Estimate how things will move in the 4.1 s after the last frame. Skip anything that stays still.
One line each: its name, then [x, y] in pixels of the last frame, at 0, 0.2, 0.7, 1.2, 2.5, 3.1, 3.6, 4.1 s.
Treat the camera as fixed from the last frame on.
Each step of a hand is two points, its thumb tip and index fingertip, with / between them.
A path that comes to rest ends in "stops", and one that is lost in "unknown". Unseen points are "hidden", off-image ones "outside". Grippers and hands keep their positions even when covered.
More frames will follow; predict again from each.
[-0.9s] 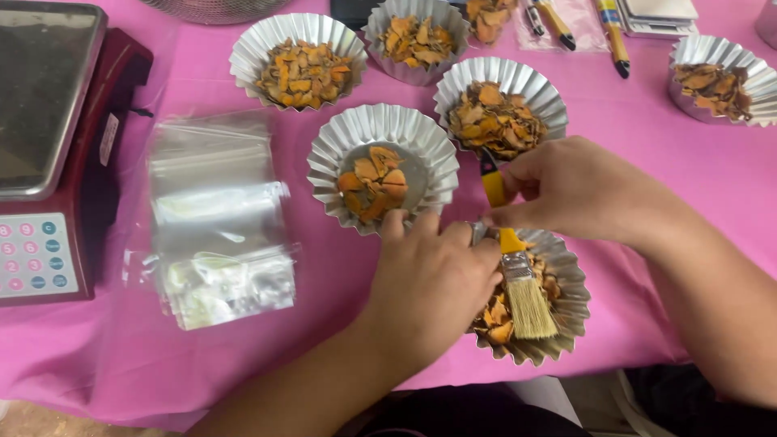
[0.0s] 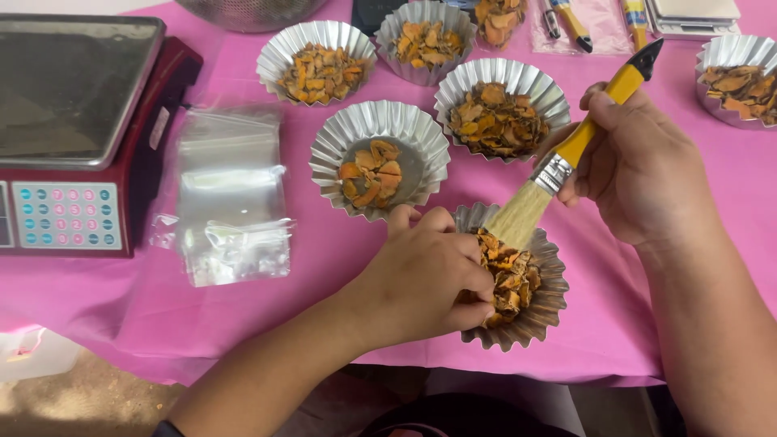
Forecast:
yellow-handled paintbrush: [567, 155] [573, 160] [607, 170] [676, 102] [656, 130] [637, 135] [672, 127] [651, 142]
small dried orange slice: hidden hidden hidden [535, 207] hidden hidden [497, 197] [493, 199]
left hand: [488, 307]/[476, 310] [496, 295]/[489, 297] [524, 301]/[513, 292] [541, 231]/[531, 220] [494, 221]/[499, 207] [495, 220]/[503, 208] [494, 211]/[505, 191] [485, 207]/[497, 191]
right hand: [596, 99]/[587, 112] [608, 101]/[597, 110] [605, 161]/[601, 130] [669, 93]/[687, 40] [552, 183]/[615, 106] [536, 178]/[595, 120] [558, 162]/[623, 112] [546, 171]/[597, 128]

